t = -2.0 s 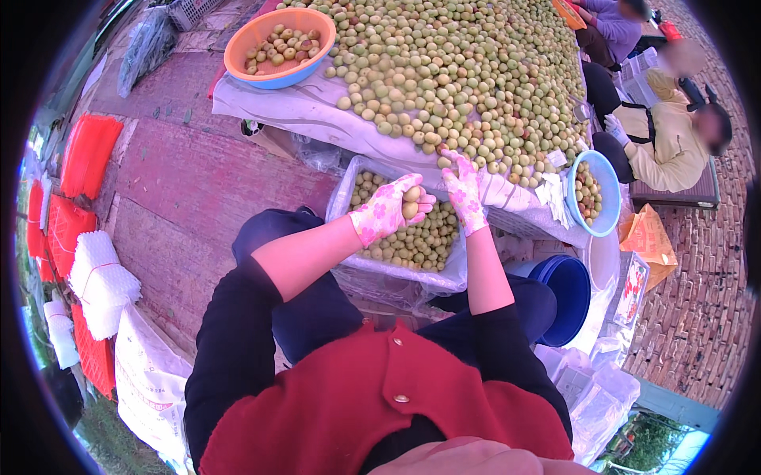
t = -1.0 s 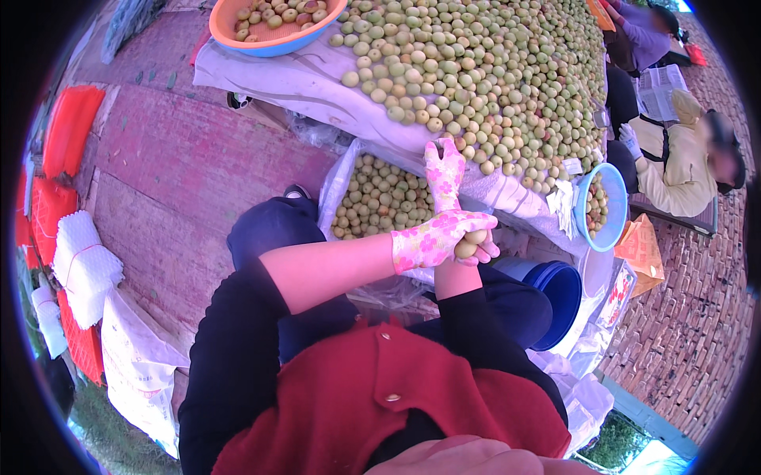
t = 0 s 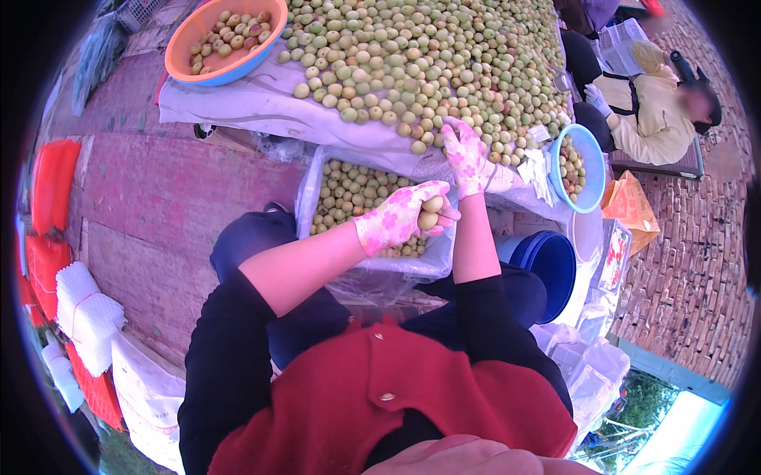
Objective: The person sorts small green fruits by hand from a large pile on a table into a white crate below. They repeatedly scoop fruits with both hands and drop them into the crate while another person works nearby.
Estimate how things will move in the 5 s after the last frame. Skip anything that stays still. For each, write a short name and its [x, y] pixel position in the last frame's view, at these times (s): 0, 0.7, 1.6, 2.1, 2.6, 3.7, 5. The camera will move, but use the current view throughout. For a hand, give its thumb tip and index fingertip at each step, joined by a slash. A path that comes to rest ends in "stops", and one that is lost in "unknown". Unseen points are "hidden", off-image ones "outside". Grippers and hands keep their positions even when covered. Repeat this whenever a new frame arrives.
small green fruit: [520, 228] [562, 240] hidden hidden hidden hidden hidden
right hand: [443, 127]/[448, 119] [556, 232]/[558, 209] [439, 141]/[447, 121] [471, 143]/[476, 128] [437, 153]/[445, 138] [405, 136]/[402, 123] [409, 84]/[412, 76]

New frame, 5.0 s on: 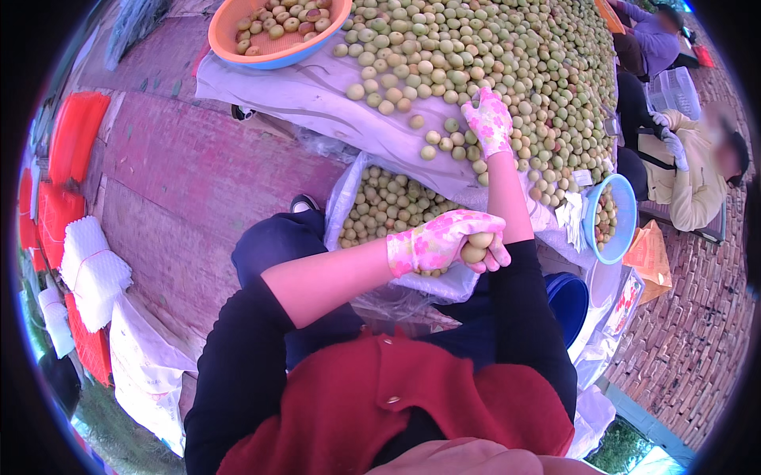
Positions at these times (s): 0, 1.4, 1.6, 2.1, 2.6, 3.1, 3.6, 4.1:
few small green fruits: hidden [544, 240] [576, 302] hidden hidden hidden hidden hidden
left hand: [494, 221]/[490, 248] [489, 227]/[485, 252] [489, 229]/[485, 255] [485, 216]/[486, 243] [484, 215]/[484, 242] stops
right hand: [467, 103]/[470, 95] [555, 241]/[550, 228] [576, 283]/[566, 260] [470, 153]/[496, 138] [487, 136]/[492, 129] [534, 145]/[538, 145] [539, 148]/[535, 145] [506, 133]/[510, 127]

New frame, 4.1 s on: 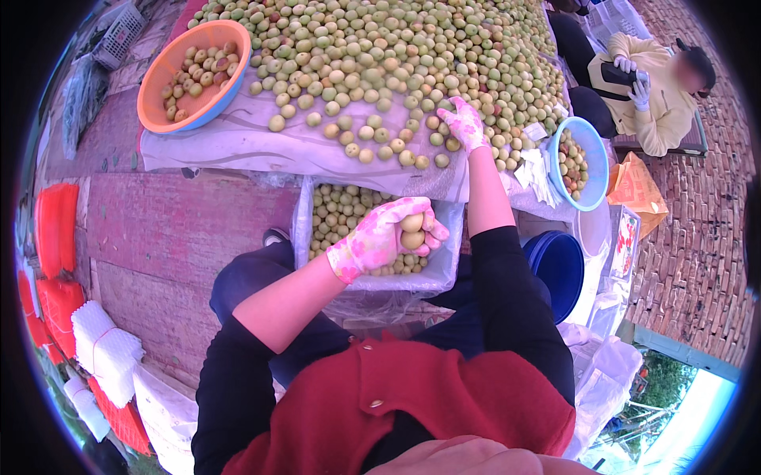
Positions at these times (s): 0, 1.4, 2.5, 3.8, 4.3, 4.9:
handful of yellow-green fruits: [413, 232] [411, 229] [410, 228] [413, 228] [409, 210] [405, 188]
left hand: [419, 199]/[426, 223] [416, 198]/[424, 221] [417, 196]/[425, 218] [419, 198]/[429, 214] [409, 180]/[421, 196] [402, 158]/[417, 178]
right hand: [442, 112]/[447, 105] [433, 95]/[445, 78] [444, 140]/[445, 127] [477, 153]/[492, 137] [375, 105]/[386, 77] [417, 104]/[419, 99]

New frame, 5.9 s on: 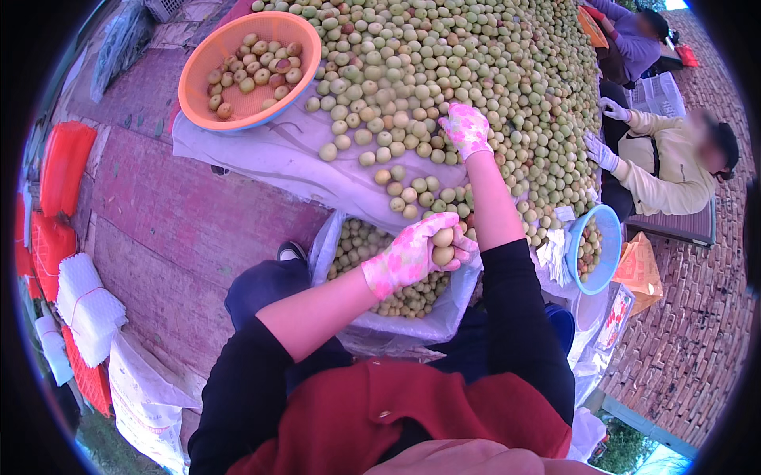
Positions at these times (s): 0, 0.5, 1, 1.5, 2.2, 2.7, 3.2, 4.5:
handful of yellow-green fruits: [442, 246] [442, 241] [443, 242] [445, 249] [439, 247] [441, 243] [442, 245] [431, 226]
few small greenish fruits: hidden [481, 147] [536, 241] [564, 308] hidden hidden hidden hidden
left hand: [448, 215]/[456, 237] [447, 209]/[457, 230] [444, 209]/[458, 229] [453, 219]/[459, 237] [443, 215]/[452, 232] [445, 212]/[454, 231] [446, 215]/[454, 231] [425, 197]/[448, 203]
right hand: [448, 117]/[453, 114] [474, 125]/[467, 123] [371, 126]/[373, 106] [570, 306]/[563, 291] [428, 163]/[433, 148] [440, 138]/[449, 132] [564, 260]/[563, 242] [462, 172]/[474, 152]

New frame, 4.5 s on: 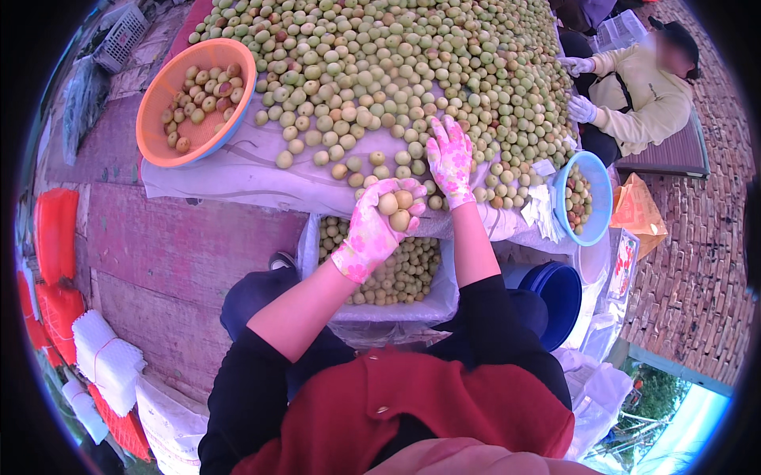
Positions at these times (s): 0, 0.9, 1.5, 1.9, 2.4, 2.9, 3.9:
handful of yellow-green fruits: [397, 209] [400, 220] [403, 218] [393, 191] [201, 106] hidden hidden
left hand: [385, 181]/[410, 182] [394, 190]/[410, 200] [394, 185]/[419, 185] [367, 157]/[403, 154] [178, 105]/[210, 84] [359, 187]/[350, 164] [379, 202]/[367, 153]
right hand: [425, 148]/[432, 126] [465, 124]/[470, 121] [448, 134]/[449, 126] [475, 175]/[461, 154] [514, 214]/[508, 199] [462, 185]/[468, 172] [419, 194]/[443, 167]

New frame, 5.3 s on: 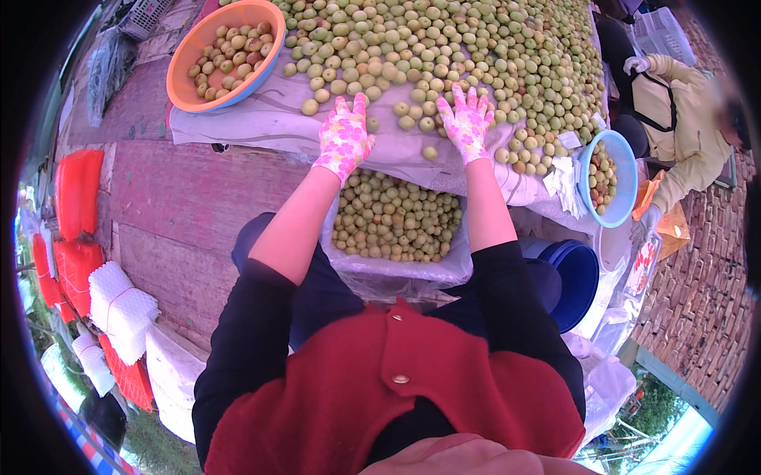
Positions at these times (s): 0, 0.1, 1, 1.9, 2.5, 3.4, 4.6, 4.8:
scoop of green fruits: [410, 116] [410, 116] [411, 157] hidden hidden hidden hidden hidden
few yellowish fruits: hidden hidden hidden [386, 138] [387, 137] [366, 116] [336, 109] [337, 109]
left hand: [369, 138]/[359, 96] [373, 141]/[363, 97] [401, 161]/[403, 127] [386, 122]/[389, 117] [375, 104]/[391, 107] [352, 94]/[366, 96] [316, 89]/[332, 81] [318, 90]/[334, 81]
right hand: [439, 104]/[461, 85] [414, 116]/[431, 90] [426, 143]/[423, 136] [439, 101]/[443, 88] [409, 91]/[402, 70] [346, 46]/[349, 45] [417, 97]/[417, 86] [388, 94]/[397, 87]

